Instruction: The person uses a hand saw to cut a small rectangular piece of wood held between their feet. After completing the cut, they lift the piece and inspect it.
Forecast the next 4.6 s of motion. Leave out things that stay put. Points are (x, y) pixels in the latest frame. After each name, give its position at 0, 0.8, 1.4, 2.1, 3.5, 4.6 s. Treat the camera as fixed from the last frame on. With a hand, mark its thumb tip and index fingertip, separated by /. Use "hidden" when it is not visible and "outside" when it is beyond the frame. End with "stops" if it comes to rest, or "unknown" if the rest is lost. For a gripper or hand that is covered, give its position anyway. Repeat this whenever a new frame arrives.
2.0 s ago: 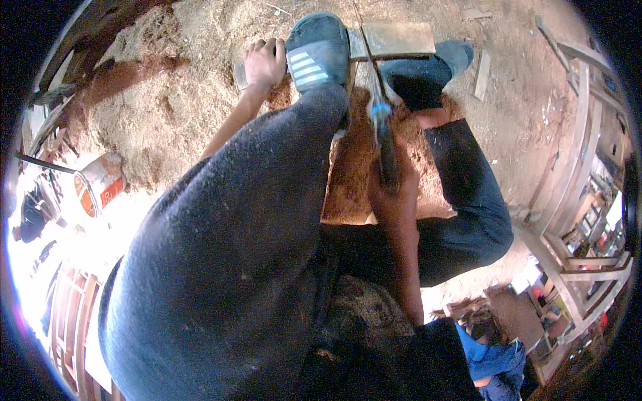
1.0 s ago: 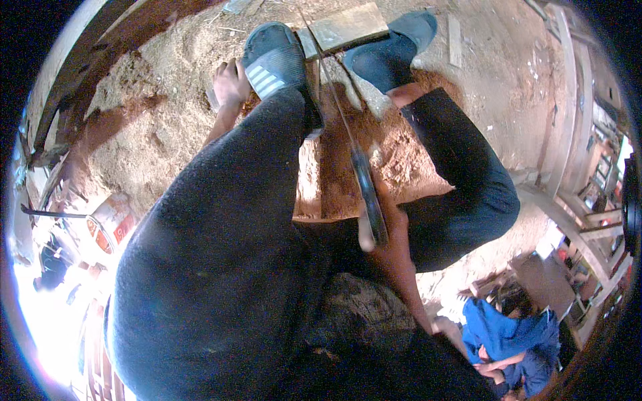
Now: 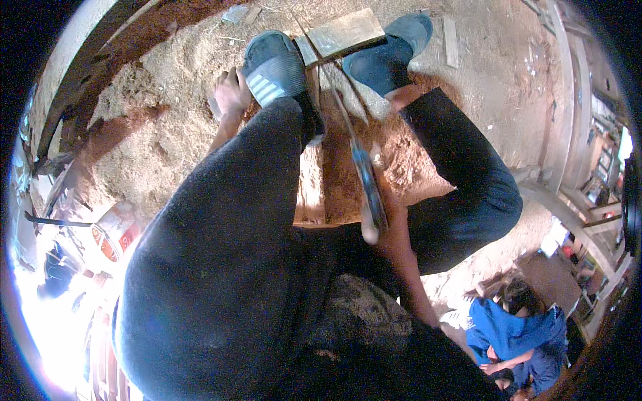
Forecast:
hand saw with black and blue handle: (355, 143) (360, 154) (347, 113) (348, 93) (351, 111) (342, 94)
rectangular piece of wood: (307, 50) (302, 48) (312, 43) (318, 43) (313, 45) (304, 46)
right hand: (365, 199)/(375, 160) (367, 198)/(377, 158) (366, 175)/(367, 146) (364, 158)/(368, 130) (360, 162)/(364, 139) (361, 148)/(364, 121)

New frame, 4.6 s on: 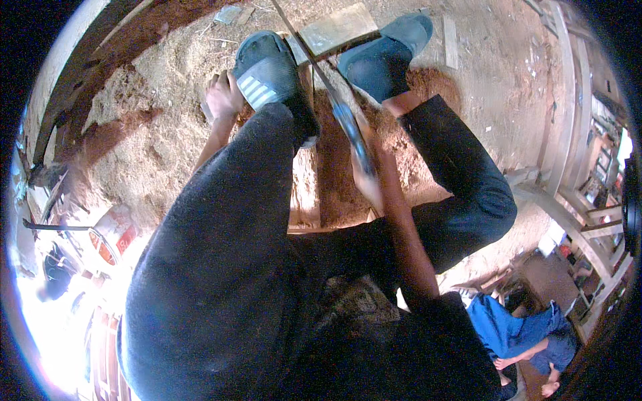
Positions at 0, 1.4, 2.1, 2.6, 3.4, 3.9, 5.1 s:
hand saw with black and blue handle: (336, 100) (345, 134) (347, 165) (337, 154) (321, 99) (331, 125) (339, 136)
rectangular piece of wood: (298, 49) (308, 57) (300, 50) hidden hidden hidden hidden
left hand: (233, 74)/(230, 75) (258, 97)/(240, 73) (250, 89)/(234, 78) unknown
right hand: (355, 155)/(358, 127) (356, 196)/(364, 161) (359, 220)/(366, 184) (351, 205)/(356, 165) (341, 162)/(343, 132) (348, 183)/(354, 146) (344, 182)/(356, 145)

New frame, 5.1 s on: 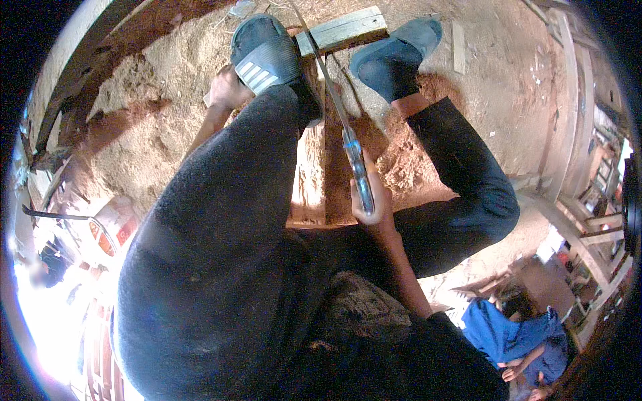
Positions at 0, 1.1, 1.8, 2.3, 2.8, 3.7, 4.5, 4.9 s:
hand saw with black and blue handle: (349, 134) (370, 181) (375, 182) (371, 184) (348, 126) (360, 144) (356, 159) (356, 127)
right hand: (353, 180)/(367, 144) (379, 242)/(389, 206) (379, 248)/(392, 211) (376, 239)/(385, 204) (365, 197)/(373, 164) (371, 195)/(383, 168) (361, 221)/(379, 183) (366, 209)/(376, 176)

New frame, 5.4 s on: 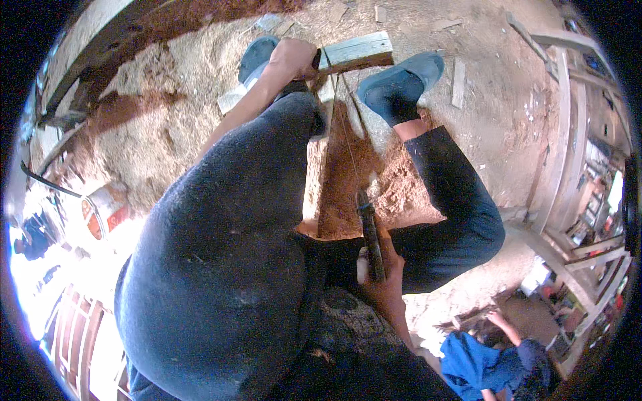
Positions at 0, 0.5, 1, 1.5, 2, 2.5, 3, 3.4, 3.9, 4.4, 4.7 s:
hand saw with black and blue handle: (361, 192) (353, 142) (359, 178) (353, 167) (350, 137) (357, 172) (373, 187) (362, 154) (360, 174) (358, 162) (360, 174)
rectangular piece of wood: (323, 59) (327, 52) (320, 52) (318, 52) (322, 55) (320, 53) (324, 54) (334, 52) (330, 54) (333, 53) (320, 50)
left hand: (309, 72)/(303, 62) (310, 75)/(297, 58) (313, 76)/(295, 59) (312, 72)/(298, 58) (310, 70)/(296, 55) (307, 68)/(297, 57) (308, 64)/(303, 55) (315, 58)/(313, 56) (315, 57)/(314, 55) (312, 57)/(310, 56) (310, 61)/(306, 53)
right hand: (363, 234)/(377, 203) (363, 216)/(372, 177) (363, 232)/(374, 192) (358, 219)/(372, 177) (357, 206)/(366, 164) (356, 214)/(370, 186) (372, 238)/(386, 207) (370, 223)/(391, 182) (365, 228)/(381, 191) (351, 221)/(368, 191) (360, 237)/(378, 206)

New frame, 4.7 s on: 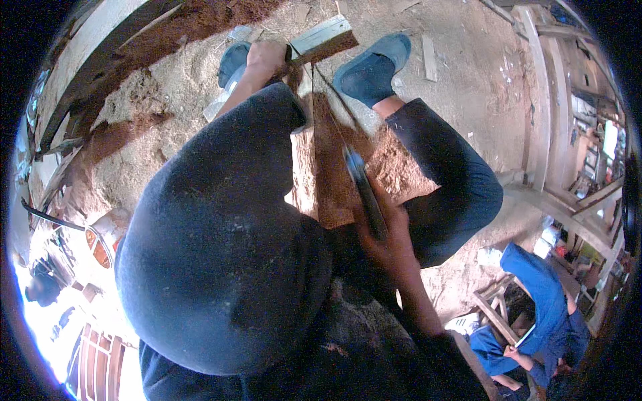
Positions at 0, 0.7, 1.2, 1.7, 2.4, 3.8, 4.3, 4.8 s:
hand saw with black and blue handle: (347, 150) (344, 139) (342, 131) (358, 176) (349, 175) (340, 166) stops
right hand: (358, 211)/(370, 178) (355, 196)/(361, 162) (352, 190)/(361, 159) (365, 234)/(377, 209) (352, 229)/(368, 196) (332, 220)/(353, 182) (335, 220)/(354, 184) (340, 220)/(359, 185)

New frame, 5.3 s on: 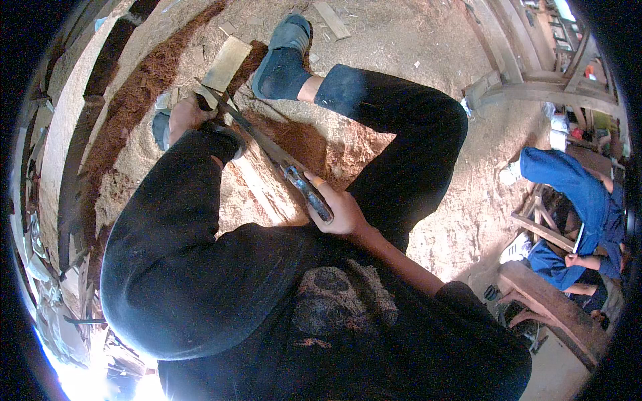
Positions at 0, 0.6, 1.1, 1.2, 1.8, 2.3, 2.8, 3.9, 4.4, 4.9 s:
hand saw with black and blue handle: (285, 164) (280, 159) (294, 180) (287, 174) (278, 144) (280, 144) (272, 156) (286, 153) (296, 164) (294, 154)
right hand: (310, 207)/(307, 171) (310, 205)/(307, 173) (317, 228)/(314, 190) (311, 221)/(309, 183) (299, 178)/(300, 151) (301, 179)/(302, 164) (308, 208)/(297, 166) (313, 189)/(303, 158) (322, 202)/(314, 170) (331, 202)/(323, 172)

